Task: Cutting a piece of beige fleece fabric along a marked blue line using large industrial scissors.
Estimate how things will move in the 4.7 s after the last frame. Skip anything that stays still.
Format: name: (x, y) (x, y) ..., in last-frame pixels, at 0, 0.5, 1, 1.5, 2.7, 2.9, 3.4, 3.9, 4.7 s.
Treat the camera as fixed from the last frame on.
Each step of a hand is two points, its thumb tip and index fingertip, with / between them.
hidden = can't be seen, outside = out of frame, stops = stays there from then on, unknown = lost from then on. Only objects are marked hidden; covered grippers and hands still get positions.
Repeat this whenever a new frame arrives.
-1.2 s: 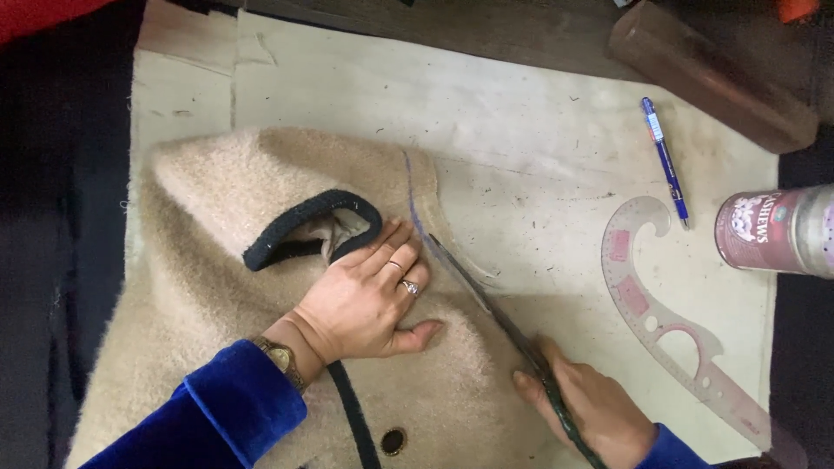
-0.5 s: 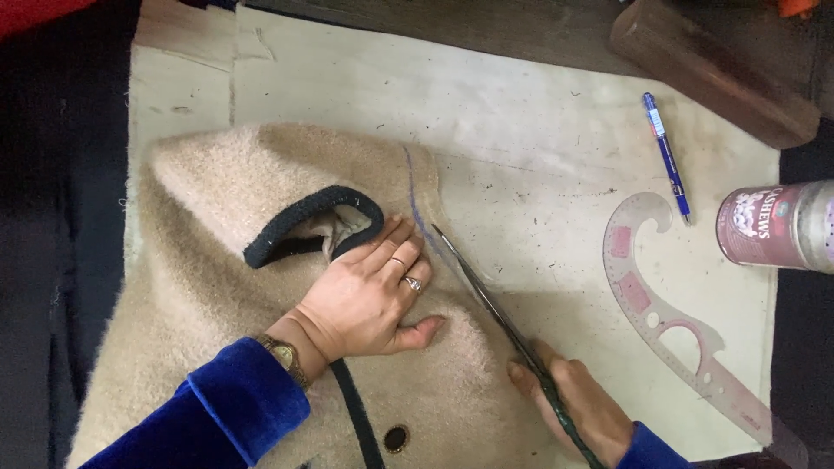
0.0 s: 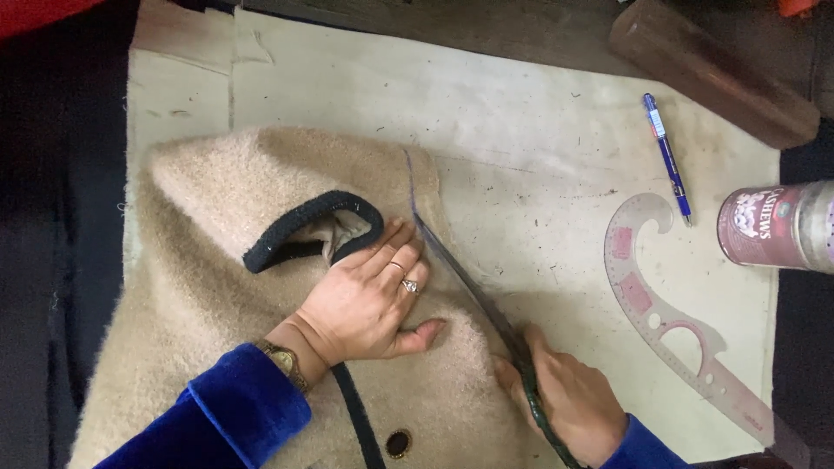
large tailoring scissors: (506, 336) (506, 338) (501, 335) (503, 334) (496, 328) (495, 329) (496, 333) (495, 330) (491, 323)
beige fleece garment with dark trim: (306, 306) (306, 307) (305, 306) (308, 306) (330, 293) (329, 292) (326, 294) (321, 297) (319, 297)
left hand: (446, 328)/(425, 264) (445, 327)/(424, 264) (444, 328)/(424, 263) (450, 320)/(424, 254) (406, 264)/(405, 201) (407, 260)/(411, 201) (406, 257)/(400, 210) (402, 256)/(401, 212) (388, 251)/(398, 212)
right hand: (492, 362)/(517, 345) (496, 360)/(499, 347) (496, 351)/(483, 340) (491, 348)/(481, 354) (486, 345)/(495, 355) (485, 348)/(495, 358) (487, 351)/(492, 363) (489, 347)/(485, 357) (481, 335)/(480, 337)

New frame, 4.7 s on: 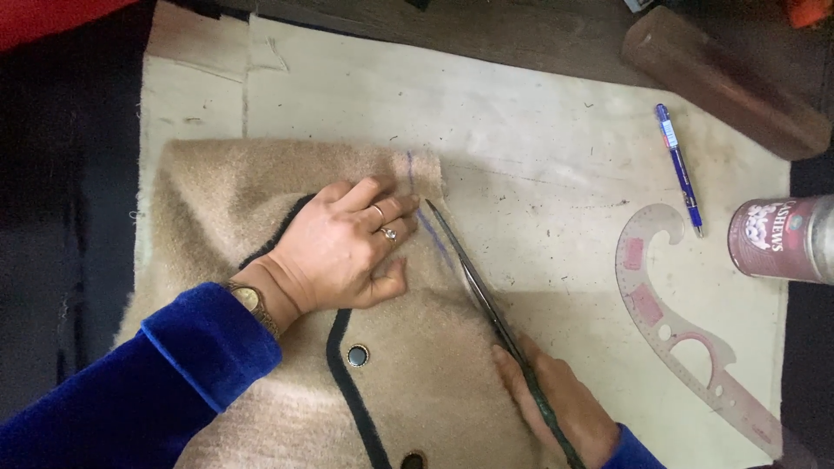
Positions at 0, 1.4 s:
large tailoring scissors: (503, 334) (595, 261)
right hand: (493, 346)/(490, 347) (581, 310)/(616, 280)

